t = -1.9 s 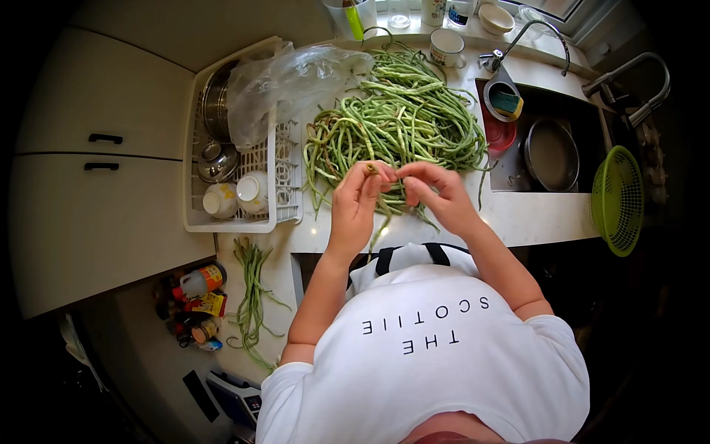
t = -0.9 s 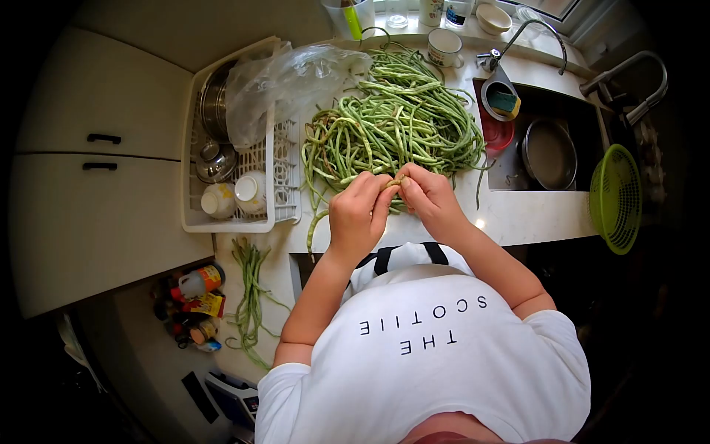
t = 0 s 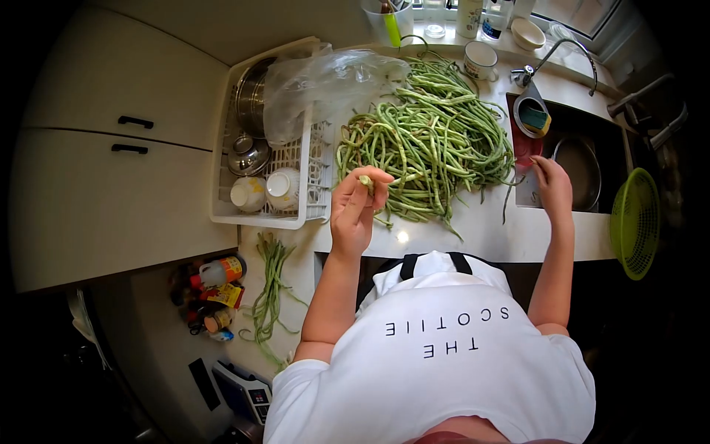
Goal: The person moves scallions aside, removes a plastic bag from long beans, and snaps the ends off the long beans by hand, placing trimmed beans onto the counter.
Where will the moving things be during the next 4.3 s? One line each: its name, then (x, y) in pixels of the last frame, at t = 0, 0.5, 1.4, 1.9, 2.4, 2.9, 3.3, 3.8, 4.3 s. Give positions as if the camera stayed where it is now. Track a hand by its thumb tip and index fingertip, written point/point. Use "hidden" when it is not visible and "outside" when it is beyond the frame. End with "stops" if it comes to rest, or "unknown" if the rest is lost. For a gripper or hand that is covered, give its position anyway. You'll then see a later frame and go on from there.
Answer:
pale green long bean: (372, 191) (386, 168) (346, 217) (399, 215) (380, 209) (365, 195) (366, 194) (382, 193) (404, 202)
left hand: (359, 180)/(385, 179) (318, 162)/(330, 150) (282, 189)/(280, 180) (425, 210)/(428, 184) (421, 216)/(415, 207) (419, 215)/(415, 205) (418, 221)/(417, 216) (427, 209)/(425, 204) (421, 204)/(425, 195)
right hand: (536, 168)/(535, 160) (428, 196)/(407, 183) (425, 208)/(406, 218) (429, 210)/(415, 203) (431, 208)/(420, 198) (438, 211)/(435, 202) (432, 219)/(432, 214) (434, 203)/(431, 203) (438, 206)/(431, 205)

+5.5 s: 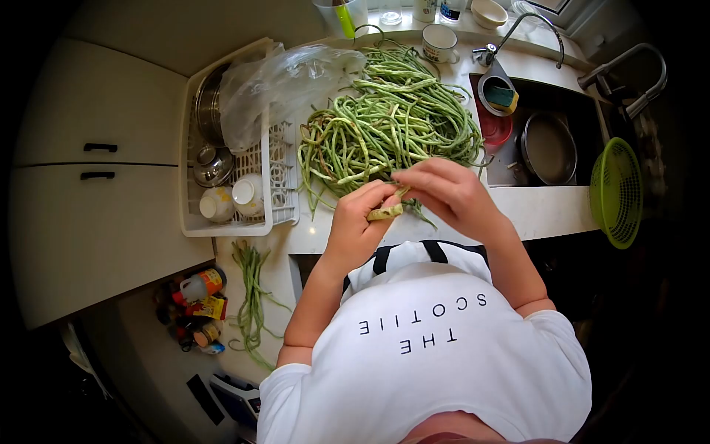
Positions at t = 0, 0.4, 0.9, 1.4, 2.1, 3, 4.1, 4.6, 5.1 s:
pale green long bean: (383, 209) (383, 217) (381, 225) (358, 217) (376, 216) (360, 166) (219, 307) (242, 308) hidden
left hand: (396, 201)/(401, 196) (393, 204)/(391, 201) (397, 209)/(399, 207) (339, 180)/(358, 180) (357, 173)/(373, 164) (307, 170)/(319, 156) (210, 277)/(207, 271) (246, 268)/(229, 264) (314, 215)/(312, 202)
right hand: (419, 192)/(410, 175) (405, 201)/(407, 196) (408, 204)/(406, 204) (472, 140)/(474, 137) (406, 190)/(396, 168) (456, 135)/(447, 128) (368, 159)/(367, 153) (425, 141)/(409, 127) (409, 175)/(401, 171)

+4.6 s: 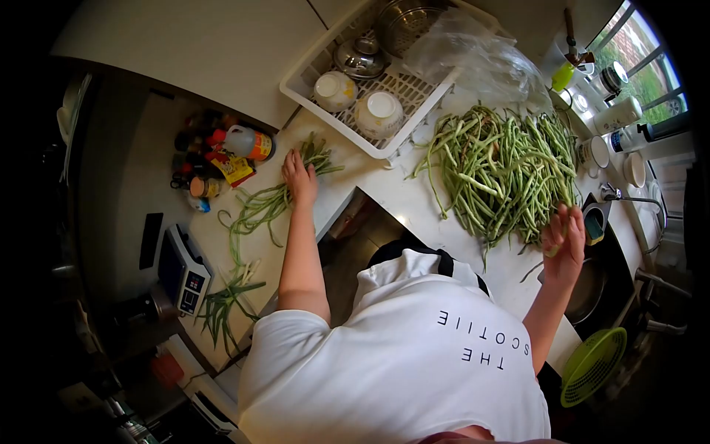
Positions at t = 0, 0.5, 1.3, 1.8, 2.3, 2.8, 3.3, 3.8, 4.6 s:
blemished yellowish long bean: hidden hidden (534, 205) (536, 215) (538, 220) (535, 176) (530, 181) (526, 189) (534, 219)
left hand: (308, 165)/(297, 148) (444, 187)/(452, 176) (521, 206)/(526, 203) (530, 217)/(537, 212) (526, 222)/(530, 217) (535, 161)/(549, 165) (534, 189)/(546, 176) (525, 172)/(533, 172) (526, 188)/(531, 208)
right hand: (571, 224)/(571, 206) (542, 232)/(538, 224) (574, 241)/(569, 223) (553, 240)/(558, 228) (574, 233)/(568, 231) (536, 234)/(529, 215) (546, 234)/(538, 227) (545, 236)/(529, 231) (552, 232)/(538, 227)

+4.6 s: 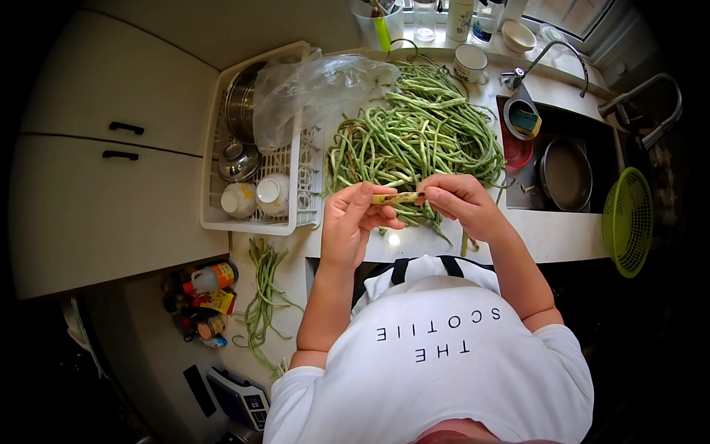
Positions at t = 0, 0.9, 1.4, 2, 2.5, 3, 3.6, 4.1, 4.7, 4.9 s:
blemished yellowish long bean: (399, 198) (407, 204) (413, 204) (407, 197) (412, 180) (417, 198) (417, 196) (401, 191) (361, 180) (383, 182)
left hand: (362, 186)/(389, 192) (384, 190)/(398, 192) (409, 209)/(410, 196) (395, 197)/(405, 199) (403, 191)/(409, 173) (409, 204)/(413, 190) (417, 199)/(416, 190) (399, 187)/(404, 185) (333, 163)/(347, 153) (358, 163)/(371, 145)
right hand: (429, 191)/(417, 197) (429, 204)/(421, 203) (425, 208)/(425, 202) (424, 198)/(420, 201) (432, 178)/(422, 175) (434, 203)/(431, 194) (426, 202)/(427, 201) (424, 202)/(426, 198) (480, 179)/(482, 148) (412, 209)/(409, 186)

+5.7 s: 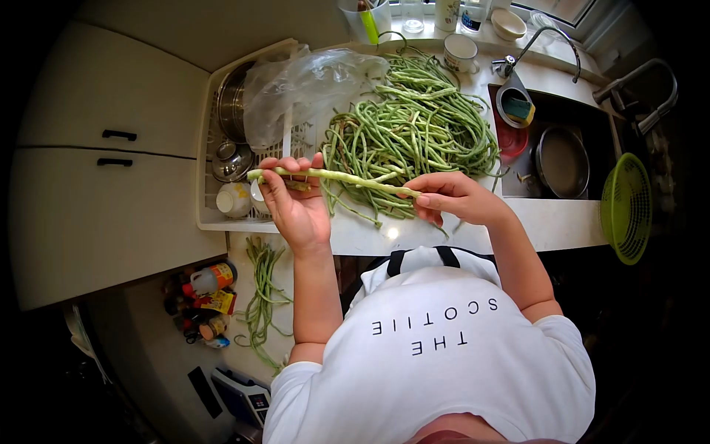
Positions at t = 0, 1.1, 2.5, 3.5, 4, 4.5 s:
blemished yellowish long bean: (335, 176) (336, 205) (281, 199) (327, 178) (256, 234) (226, 281)
left hand: (263, 176)/(274, 162) (264, 175)/(274, 160) (227, 184)/(223, 179) (294, 170)/(299, 159) (260, 228)/(265, 221) (227, 275)/(224, 267)
right hand: (420, 200)/(402, 197) (414, 202)/(400, 207) (484, 147)/(474, 144) (385, 235)/(368, 209) (424, 166)/(423, 156) (428, 153)/(424, 134)

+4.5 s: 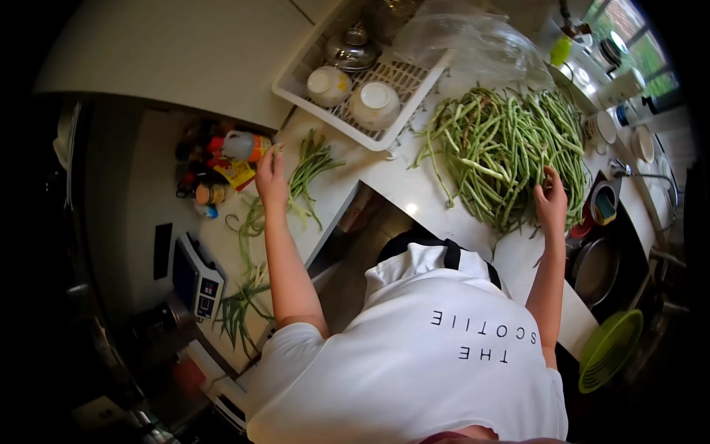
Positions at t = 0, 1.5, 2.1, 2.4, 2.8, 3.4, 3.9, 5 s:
thin green long bean: hidden (547, 182) (545, 204) (545, 208) (532, 197) (525, 185) (523, 169) (465, 172)
left hand: (278, 154)/(278, 145) (538, 198)/(546, 190) (545, 194)/(547, 191) (544, 210)/(540, 205) (540, 188)/(541, 194) (494, 121)/(502, 126) (467, 118)/(473, 84) (481, 176)/(459, 185)
right hand: (537, 185)/(545, 168) (544, 200)/(548, 191) (546, 222)/(551, 201) (551, 218)/(556, 214) (585, 221)/(582, 218) (543, 227)/(534, 216) (563, 231)/(556, 220) (534, 205)/(539, 200)

